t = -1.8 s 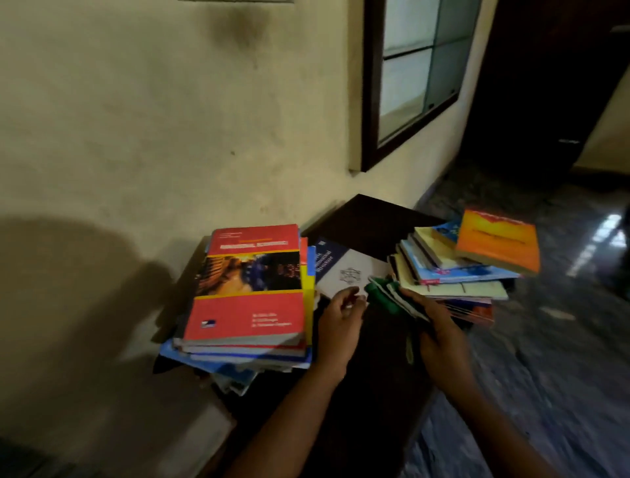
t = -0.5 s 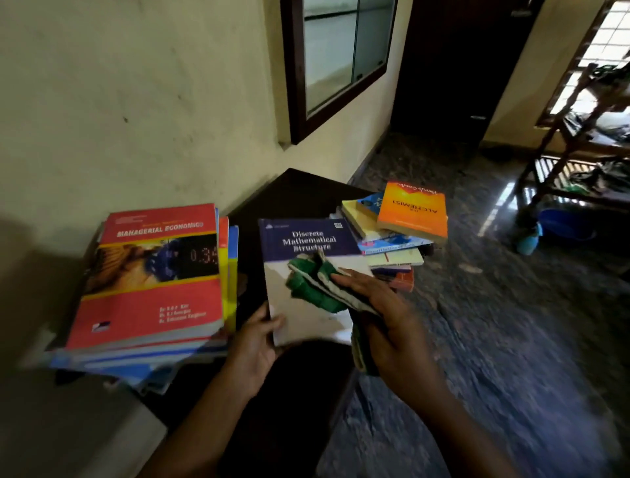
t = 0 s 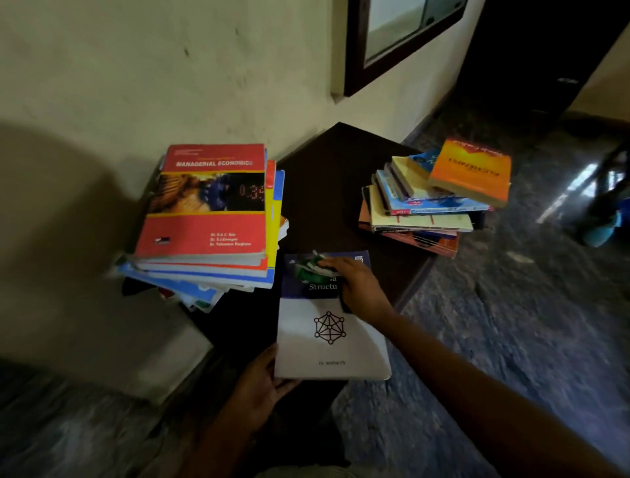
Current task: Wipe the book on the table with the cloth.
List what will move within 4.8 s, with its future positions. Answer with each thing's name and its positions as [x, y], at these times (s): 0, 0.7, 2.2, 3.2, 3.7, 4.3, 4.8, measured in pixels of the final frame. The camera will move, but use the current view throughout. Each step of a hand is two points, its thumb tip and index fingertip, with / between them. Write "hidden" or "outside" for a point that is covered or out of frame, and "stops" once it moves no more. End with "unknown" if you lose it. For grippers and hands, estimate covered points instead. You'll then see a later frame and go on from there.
green and white striped cloth: [311, 270] [332, 335] [412, 341] [281, 308] [349, 299] [330, 226] [335, 241]
purple and white Discrete Mathematical Structure book: [330, 315] [328, 313] [350, 302] [341, 304] stops
left hand: [279, 348]/[287, 341] [265, 339]/[289, 350] [339, 365]/[356, 337] [274, 323]/[267, 324] [281, 329]/[267, 318] [282, 337]/[268, 322] [282, 337]/[268, 321]
right hand: [344, 280]/[324, 256] [351, 319]/[331, 308] [430, 363]/[419, 324] [289, 329]/[284, 301] [363, 332]/[355, 303] [353, 237]/[336, 213] [374, 325]/[375, 316]

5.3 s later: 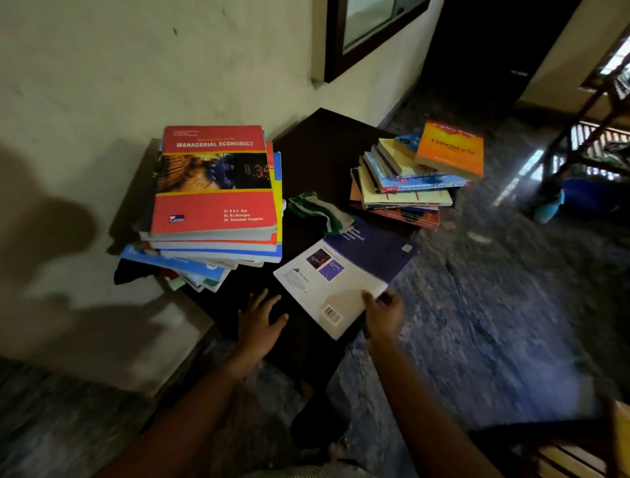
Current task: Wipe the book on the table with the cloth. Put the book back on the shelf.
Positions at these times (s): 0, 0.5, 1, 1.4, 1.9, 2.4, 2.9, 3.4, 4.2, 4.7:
purple and white Discrete Mathematical Structure book: [346, 274] [242, 374] [70, 397] [32, 359] [43, 378] [81, 412] [450, 358] outside [581, 107] [527, 30]
red Managerial Economics book: [214, 181] [214, 181] [214, 181] [216, 180] [223, 207] [284, 261] [536, 392] outside [601, 130] [547, 28]
left hand: [286, 311]/[278, 291] [250, 327]/[275, 317] [93, 359]/[110, 353] [51, 314]/[51, 316] [52, 332]/[73, 328] [145, 338]/[149, 340] [469, 305]/[475, 311] [598, 307]/[601, 313] [549, 96]/[555, 100] [510, 5]/[503, 15]
right hand: [363, 294]/[374, 294] [271, 368]/[275, 352] [118, 348]/[111, 319] [139, 211]/[172, 180] [197, 257]/[186, 213] [296, 293]/[303, 245] outside/[621, 425] outside outside [563, 20]/[556, 8]

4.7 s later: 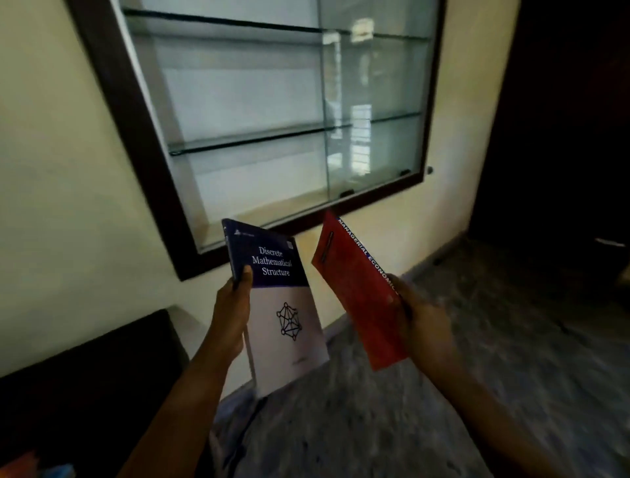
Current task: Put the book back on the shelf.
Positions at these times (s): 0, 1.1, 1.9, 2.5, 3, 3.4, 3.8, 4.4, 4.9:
purple and white Discrete Mathematical Structure book: [279, 304] [208, 101] [163, 81] [153, 84] [156, 91] [157, 89] [169, 101] hidden hidden
red Managerial Economics book: [360, 291] [227, 109] [174, 82] [160, 84] [161, 89] [160, 85] [175, 97] hidden hidden
left hand: [250, 261]/[261, 267] [225, 115]/[220, 111] [154, 98]/[127, 74] [152, 106]/[131, 81] [152, 108]/[130, 83] [151, 109]/[129, 83] [166, 144]/[151, 128] [239, 458]/[225, 443] outside
right hand: [383, 285]/[379, 259] [236, 167]/[234, 129] [176, 114]/[182, 91] [157, 114]/[163, 92] [163, 117]/[166, 98] [167, 120]/[166, 100] [199, 156]/[193, 140] [216, 355]/[205, 367] outside

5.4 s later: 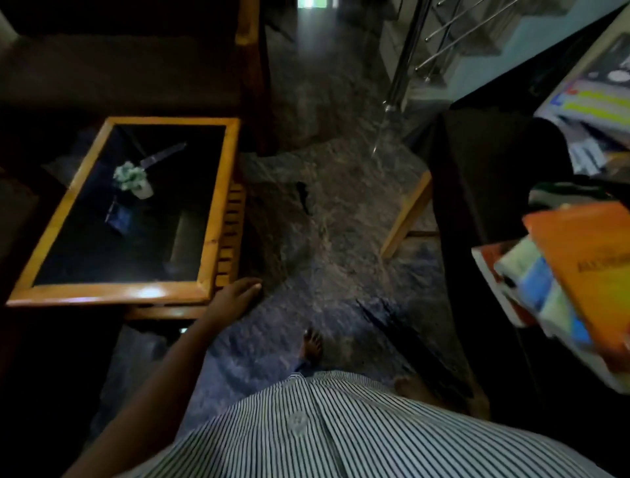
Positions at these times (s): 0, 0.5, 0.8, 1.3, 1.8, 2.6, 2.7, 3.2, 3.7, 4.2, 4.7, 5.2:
blue Engineering Mechanics book with white spine: [600, 69] [600, 69] [600, 69] outside outside outside outside outside [526, 86] [299, 195] [211, 386] outside
red and yellow Mathematics I book: [596, 99] [596, 99] [596, 99] [596, 99] [596, 99] [613, 86] [622, 89] outside [575, 3] [394, 156] [364, 400] outside
left hand: [257, 284]/[260, 280] [272, 161]/[278, 161] [387, 71]/[392, 77] [566, 26]/[570, 34] outside outside outside outside outside [399, 121]/[407, 148] [378, 392]/[396, 425] outside
right hand: [382, 335]/[384, 348] [338, 150]/[334, 151] [417, 116]/[421, 114] [596, 37]/[625, 33] [620, 49]/outside outside outside outside [537, 31]/[573, 36] [307, 158]/[294, 184] [214, 379]/[190, 426] outside

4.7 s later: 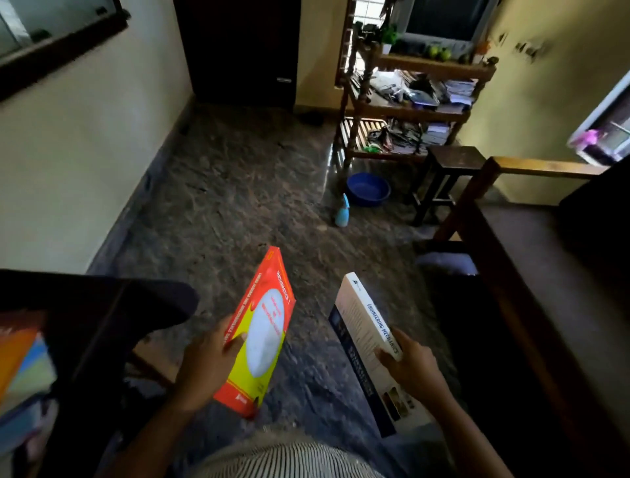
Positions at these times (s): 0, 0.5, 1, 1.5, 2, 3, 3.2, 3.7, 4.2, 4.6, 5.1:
blue Engineering Mechanics book with white spine: [377, 355] [307, 204] [142, 69] outside outside outside outside outside outside outside outside
red and yellow Mathematics I book: [258, 333] [231, 199] [66, 34] outside outside outside outside outside outside stops
left hand: [249, 331]/[238, 315] [218, 205]/[202, 203] [50, 75]/[11, 70] outside outside outside outside outside outside outside outside
right hand: [377, 350]/[383, 323] [306, 196]/[303, 184] [151, 76]/[133, 57] outside outside outside outside outside outside outside outside

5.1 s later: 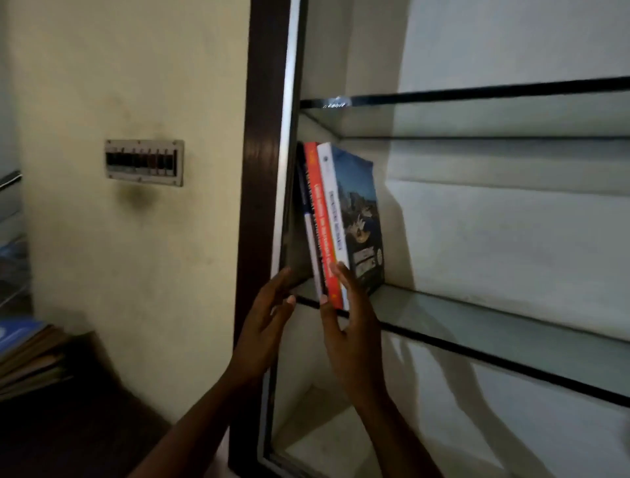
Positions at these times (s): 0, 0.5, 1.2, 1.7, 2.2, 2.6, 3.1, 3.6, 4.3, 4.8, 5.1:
blue and yellow Mathematics II book: [18, 335] [18, 335] [18, 335] [18, 335] [18, 335] [18, 335] outside outside outside outside outside
right hand: [311, 304]/[325, 270] outside unknown

